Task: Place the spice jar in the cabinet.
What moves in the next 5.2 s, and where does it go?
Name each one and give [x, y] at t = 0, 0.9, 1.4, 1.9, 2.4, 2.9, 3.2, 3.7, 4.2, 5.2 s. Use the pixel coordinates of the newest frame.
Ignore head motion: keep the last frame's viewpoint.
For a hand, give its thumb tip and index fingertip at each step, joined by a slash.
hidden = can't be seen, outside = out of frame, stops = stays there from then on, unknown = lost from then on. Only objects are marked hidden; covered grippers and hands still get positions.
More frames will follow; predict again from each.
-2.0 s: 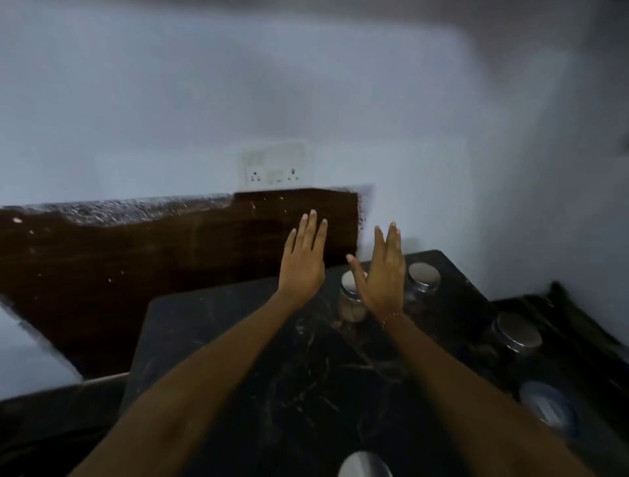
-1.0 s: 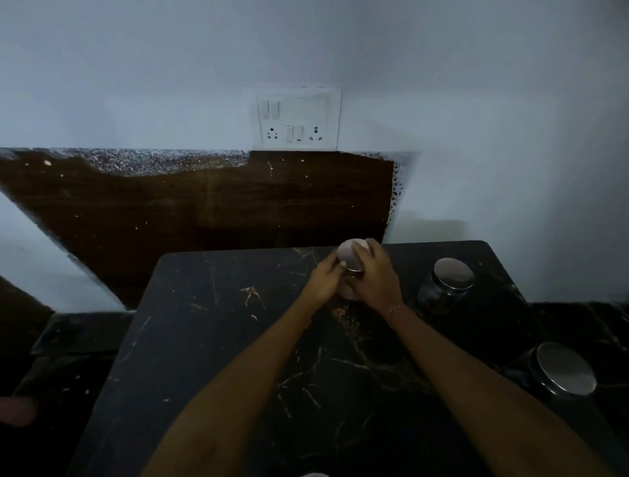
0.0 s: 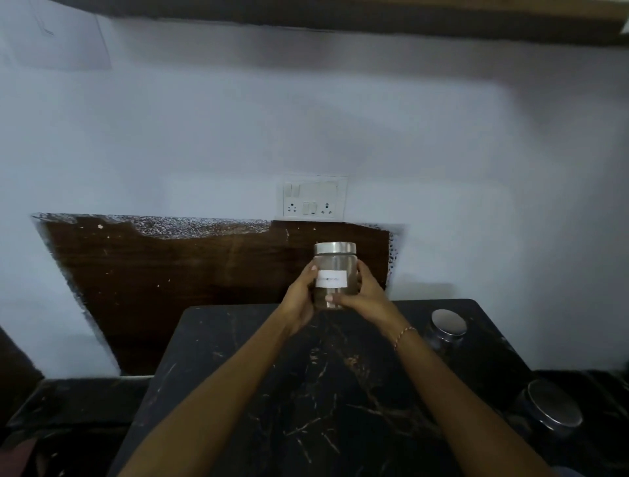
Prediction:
steel-lidded cinnamon jar: [335, 275] [339, 72] outside outside outside outside stops
left hand: [316, 266]/[333, 260] [316, 78]/[308, 52] outside outside outside outside [327, 88]/[324, 43] [347, 303]/[345, 272] outside/[358, 466] outside
right hand: [325, 297]/[344, 258] [334, 98]/[372, 33] outside outside outside outside [339, 61]/[361, 26] [356, 288]/[375, 254] outside/[385, 462] outside

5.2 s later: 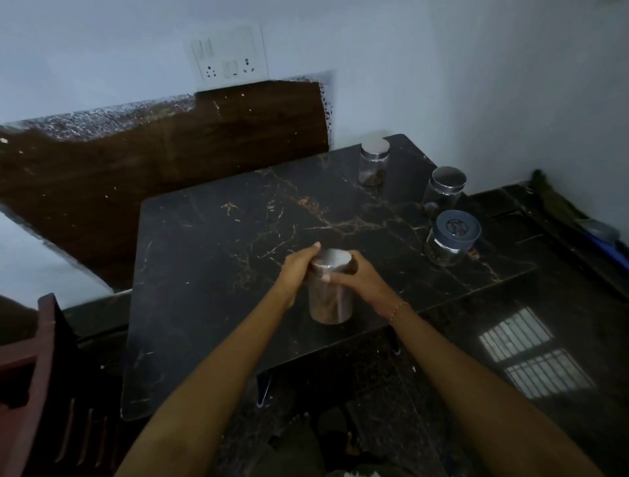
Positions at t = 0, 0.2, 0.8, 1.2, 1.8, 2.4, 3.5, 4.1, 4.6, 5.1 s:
steel-lidded cinnamon jar: [331, 287] [339, 270] [344, 248] [336, 236] [311, 177] outside outside outside stops
left hand: [320, 245]/[328, 255] [317, 234]/[345, 248] [320, 218]/[343, 228] [310, 209]/[333, 220] [293, 165]/[295, 160] outside outside outside outside [417, 171]/[422, 144]
right hand: [321, 277]/[329, 256] [347, 243]/[333, 240] [356, 216]/[348, 219] [355, 202]/[331, 217] [302, 185]/[319, 154] outside outside outside outside [431, 174]/[453, 146]

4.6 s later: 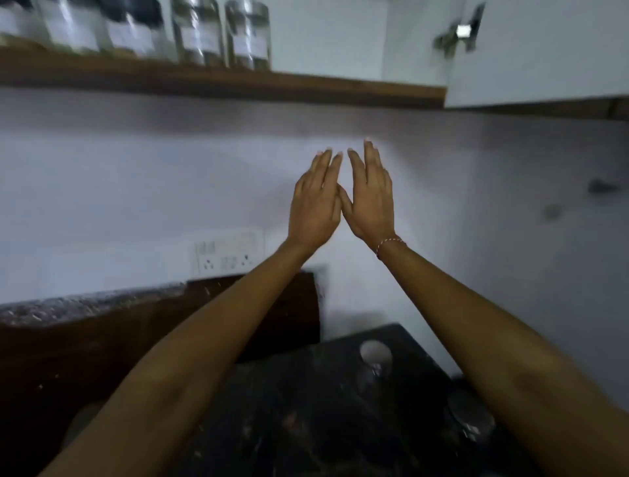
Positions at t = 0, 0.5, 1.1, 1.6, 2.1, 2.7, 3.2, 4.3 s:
gray-lidded black pepper jar: outside outside outside [436, 459] [384, 385] [347, 300] [346, 182] [310, 34]
left hand: [338, 186]/[335, 156] [440, 426]/[439, 387] outside/[463, 456] [413, 412]/[423, 425] [354, 366]/[368, 365] [333, 312]/[323, 293] [325, 193]/[315, 182] [280, 52]/[291, 47]
right hand: [336, 181]/[350, 152] [457, 432]/[476, 393] outside/[509, 473] [437, 442]/[430, 405] [374, 417]/[390, 357] [347, 320]/[359, 281] [348, 213]/[365, 173] [313, 64]/[314, 55]

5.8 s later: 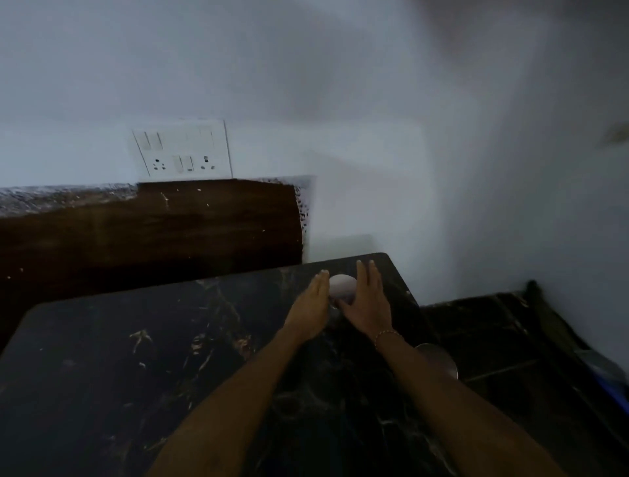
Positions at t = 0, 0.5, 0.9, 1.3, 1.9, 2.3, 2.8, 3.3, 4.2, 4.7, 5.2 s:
steel-lidded cloves jar: [341, 297] [329, 296] [320, 281] [309, 279] [301, 267] [295, 232] [323, 50] outside outside outside hidden
left hand: [328, 302]/[324, 269] [319, 284]/[324, 278] [312, 254]/[328, 260] [305, 259]/[308, 257] [279, 267]/[291, 250] [275, 229]/[280, 213] [291, 60]/[288, 33] outside outside outside [399, 338]/[412, 304]
right hand: [332, 299]/[359, 261] [321, 301]/[341, 268] [336, 271]/[323, 253] [318, 274]/[329, 253] [303, 277]/[313, 247] [303, 255]/[319, 213] [330, 91]/[349, 24] outside outside outside [431, 331]/[453, 305]

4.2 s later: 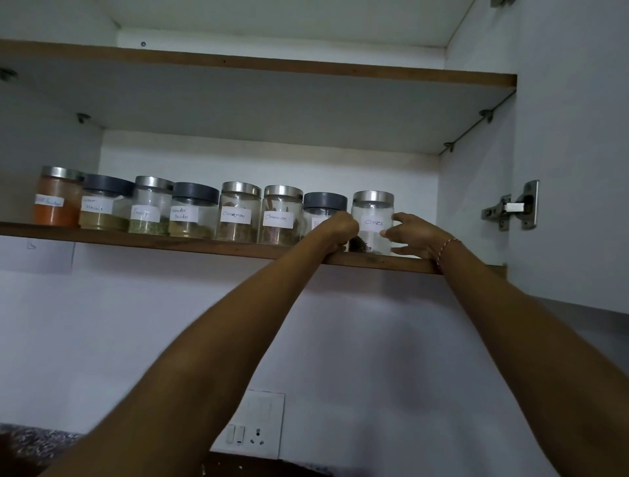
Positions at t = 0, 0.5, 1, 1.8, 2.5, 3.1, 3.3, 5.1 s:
steel-lidded black pepper jar: outside outside outside outside outside outside outside [421, 222]
left hand: [349, 233]/[356, 235] [394, 334]/[401, 295] outside outside outside outside outside [399, 233]/[401, 225]
right hand: [381, 236]/[383, 221] [422, 310]/[436, 275] outside outside outside outside outside [429, 240]/[432, 219]

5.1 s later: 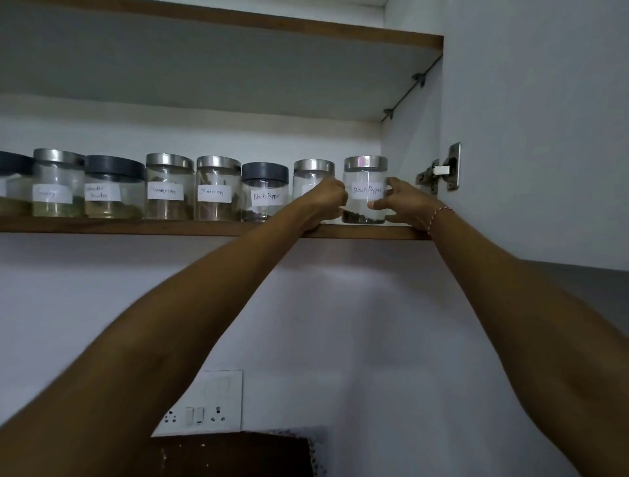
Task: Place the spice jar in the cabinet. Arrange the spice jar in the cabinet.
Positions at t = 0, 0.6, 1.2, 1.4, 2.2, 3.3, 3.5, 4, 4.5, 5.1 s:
gray-lidded garam masala jar: [14, 185] [14, 185] [14, 185] [14, 185] [11, 186] [29, 193] [28, 193] [30, 200] stops
steel-lidded fennel jar: [58, 183] [58, 183] [58, 183] [58, 183] [58, 183] [58, 183] [58, 183] [58, 183] [56, 189] [69, 194]
left hand: [339, 201]/[343, 194] [338, 195]/[340, 172] [63, 204]/[68, 163] outside outside outside outside outside/[11, 132] [39, 151]/[63, 164] [47, 169]/[75, 164]
right hand: [369, 207]/[372, 186] [363, 192]/[368, 164] [109, 202]/[130, 151] [23, 201]/[44, 150] outside [6, 173]/[11, 164] [9, 178]/[10, 163] [23, 122]/[15, 108] [105, 160]/[106, 158] [114, 174]/[115, 172]

